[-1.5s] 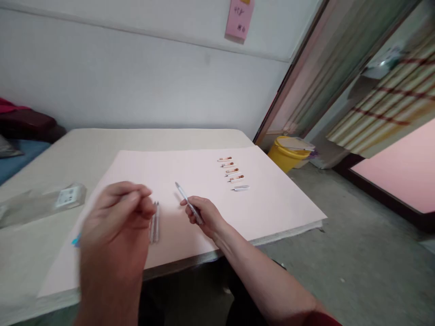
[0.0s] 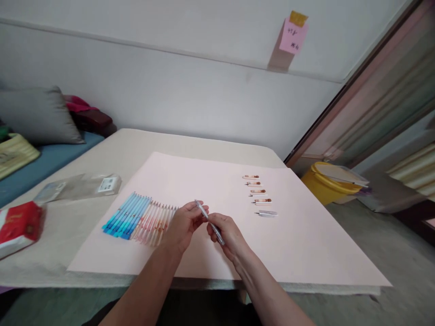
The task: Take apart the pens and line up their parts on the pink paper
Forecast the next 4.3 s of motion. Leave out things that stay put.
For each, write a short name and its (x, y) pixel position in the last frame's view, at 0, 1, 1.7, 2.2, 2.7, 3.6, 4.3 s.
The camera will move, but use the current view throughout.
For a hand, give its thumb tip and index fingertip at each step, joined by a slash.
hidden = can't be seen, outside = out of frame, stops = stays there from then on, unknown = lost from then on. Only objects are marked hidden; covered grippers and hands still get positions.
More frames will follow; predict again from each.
pale grey pen: (209, 222) (211, 225) (209, 222) (208, 221) (210, 226) (215, 233) (217, 227)
left hand: (203, 208)/(203, 203) (203, 207)/(202, 204) (201, 209)/(200, 204) (203, 207)/(200, 207) (199, 203)/(198, 205) (185, 198)/(184, 200) (207, 213)/(204, 213)
right hand: (209, 216)/(205, 222) (209, 219)/(208, 224) (208, 220)/(206, 225) (208, 221)/(207, 227) (209, 212)/(202, 221) (211, 224)/(209, 231) (213, 220)/(212, 226)

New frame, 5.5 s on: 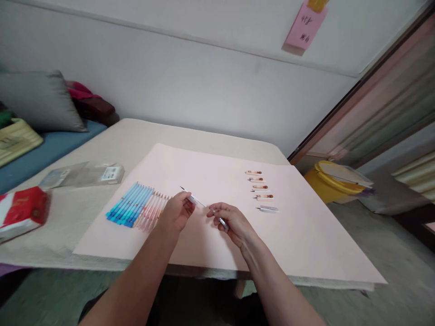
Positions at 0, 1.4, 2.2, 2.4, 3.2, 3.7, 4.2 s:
pale grey pen: (205, 207) (210, 210) (206, 208) (207, 208) (211, 208) (261, 220) (268, 218)
left hand: (191, 193)/(188, 194) (214, 211)/(212, 208) (213, 212)/(210, 210) (214, 211)/(211, 210) (209, 208)/(207, 203) (205, 204)/(203, 201) (208, 204)/(208, 200)
right hand: (216, 215)/(212, 210) (215, 218)/(204, 208) (213, 217)/(205, 203) (214, 216)/(205, 203) (218, 214)/(210, 202) (266, 224)/(258, 216) (275, 223)/(265, 213)

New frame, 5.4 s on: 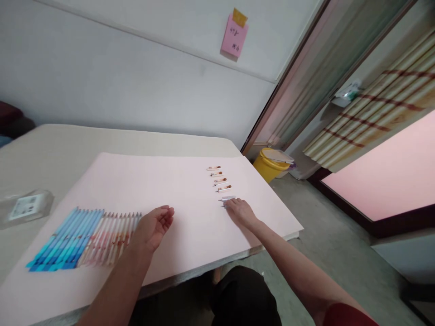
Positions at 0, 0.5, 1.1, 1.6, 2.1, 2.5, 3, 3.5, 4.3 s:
pale grey pen: (140, 217) (140, 217) (140, 217) (140, 217) (148, 232) (163, 224) (167, 217) (169, 225) (174, 222)
left hand: (168, 211)/(167, 207) (164, 209)/(163, 206) (122, 207)/(120, 203) (111, 206)/(109, 202) (120, 206)/(119, 203) (129, 206)/(128, 203) (147, 210)/(145, 207) (161, 209)/(161, 211) (160, 209)/(160, 205)
right hand: (230, 207)/(226, 205) (240, 209)/(231, 204) (198, 233)/(194, 232) (159, 243)/(154, 238) (148, 248)/(155, 240) (161, 242)/(161, 238) (170, 221)/(170, 214) (165, 219)/(164, 232) (168, 219)/(168, 229)

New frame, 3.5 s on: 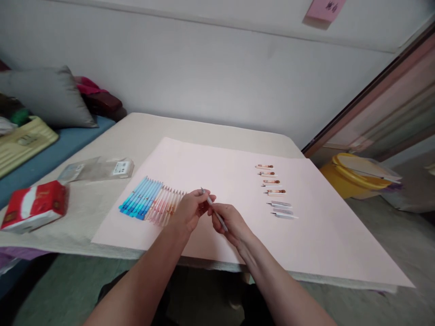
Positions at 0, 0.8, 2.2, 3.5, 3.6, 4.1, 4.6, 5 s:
pale grey pen: (215, 211) (219, 209) (222, 215) (223, 215) (223, 214) (222, 216) (222, 215) (219, 216)
left hand: (211, 193)/(210, 194) (210, 192)/(209, 189) (210, 192)/(206, 187) (210, 193)/(207, 188) (211, 194)/(207, 188) (210, 193)/(206, 188) (209, 196)/(206, 188) (202, 192)/(199, 186)

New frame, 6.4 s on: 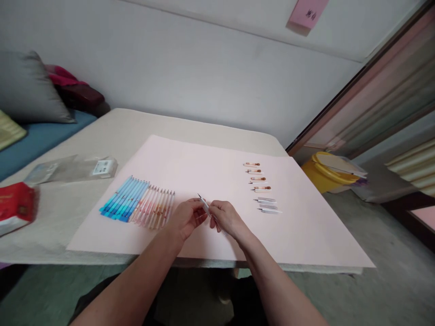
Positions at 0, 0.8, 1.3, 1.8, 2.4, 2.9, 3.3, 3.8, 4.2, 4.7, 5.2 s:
pale grey pen: (210, 211) (200, 200) (210, 208) (208, 206) (219, 209) (275, 223) stops
left hand: (207, 204)/(205, 202) (186, 189)/(184, 188) (209, 205)/(208, 204) (210, 205)/(208, 203) (216, 207)/(215, 205) (207, 198)/(205, 197) (207, 197)/(205, 195) (205, 196)/(203, 194) (190, 187)/(189, 185) (162, 176)/(160, 173) (163, 177)/(161, 175)
right hand: (211, 210)/(211, 218) (212, 202)/(209, 200) (210, 206)/(208, 203) (208, 206)/(204, 201) (221, 213)/(216, 203) (280, 228)/(268, 218) (276, 222)/(268, 215) (286, 233)/(277, 221) (280, 225)/(272, 214) (183, 231)/(180, 216) (187, 215)/(192, 217)

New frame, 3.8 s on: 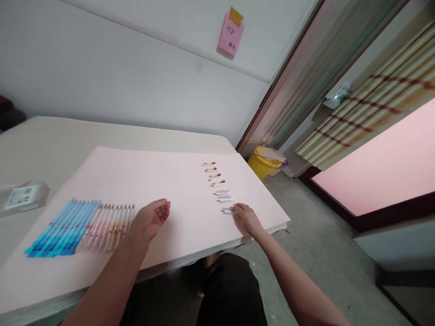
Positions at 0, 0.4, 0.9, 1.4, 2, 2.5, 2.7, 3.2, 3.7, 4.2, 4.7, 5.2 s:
pale grey pen: (132, 219) (132, 219) (132, 219) (132, 219) (149, 207) (151, 212) (155, 210) stops
left hand: (166, 202)/(164, 200) (149, 197)/(148, 195) (115, 192)/(111, 189) (116, 193)/(113, 191) (140, 200)/(139, 199) (154, 197)/(152, 200) (155, 199)/(156, 196) (158, 198)/(156, 194) (155, 198)/(152, 196) stops
right hand: (238, 215)/(232, 208) (233, 210)/(227, 204) (147, 241)/(141, 228) (150, 225)/(156, 226) (159, 215)/(157, 207) (157, 215)/(162, 221) (160, 210)/(163, 219) stops

